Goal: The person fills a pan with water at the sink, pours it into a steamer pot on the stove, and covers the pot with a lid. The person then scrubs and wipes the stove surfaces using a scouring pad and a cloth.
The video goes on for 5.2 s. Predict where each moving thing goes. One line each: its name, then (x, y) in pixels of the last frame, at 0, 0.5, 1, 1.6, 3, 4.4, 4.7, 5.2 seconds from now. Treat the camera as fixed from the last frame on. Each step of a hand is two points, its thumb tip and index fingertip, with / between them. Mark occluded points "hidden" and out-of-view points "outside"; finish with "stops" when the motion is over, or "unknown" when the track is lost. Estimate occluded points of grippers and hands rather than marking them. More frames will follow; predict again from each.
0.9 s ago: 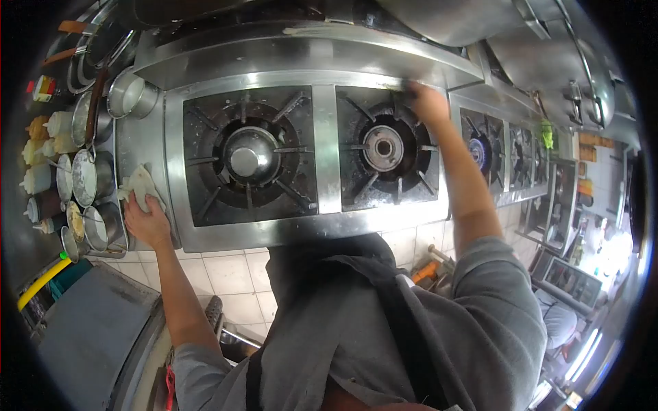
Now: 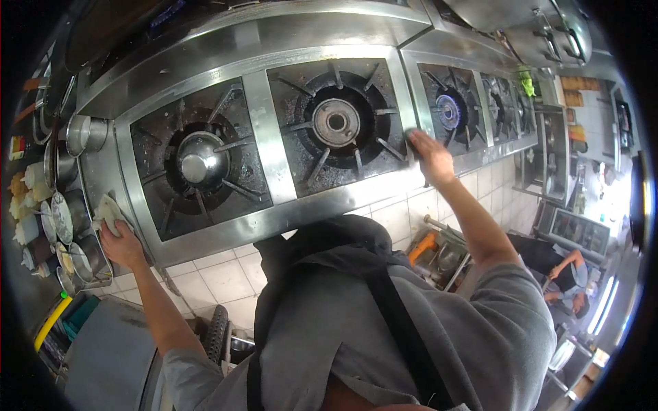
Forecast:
dark scouring pad: (410, 139) (403, 102) (408, 131) (364, 200) (271, 181) (143, 228) (300, 217) (347, 202)
left hand: (116, 220)/(102, 220) (116, 220)/(102, 221) (117, 221)/(100, 217) (120, 221)/(105, 212) (121, 224)/(105, 213) (127, 245)/(110, 235) (131, 246)/(117, 231) (132, 249)/(120, 237)
right hand: (424, 145)/(411, 126) (419, 116)/(403, 96) (419, 144)/(409, 124) (365, 215)/(368, 193) (284, 199)/(272, 177) (151, 246)/(147, 233) (308, 235)/(301, 216) (349, 217)/(347, 200)

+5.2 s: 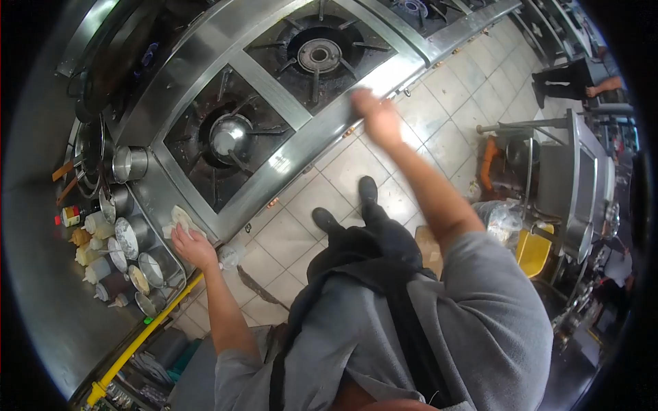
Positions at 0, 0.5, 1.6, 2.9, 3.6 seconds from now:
dark scouring pad: (356, 100) (420, 77) (381, 31) (303, 157) (227, 244)
right hand: (366, 112)/(355, 99) (413, 88)/(415, 76) (398, 39)/(381, 28) (312, 172)/(301, 153) (239, 253)/(227, 240)

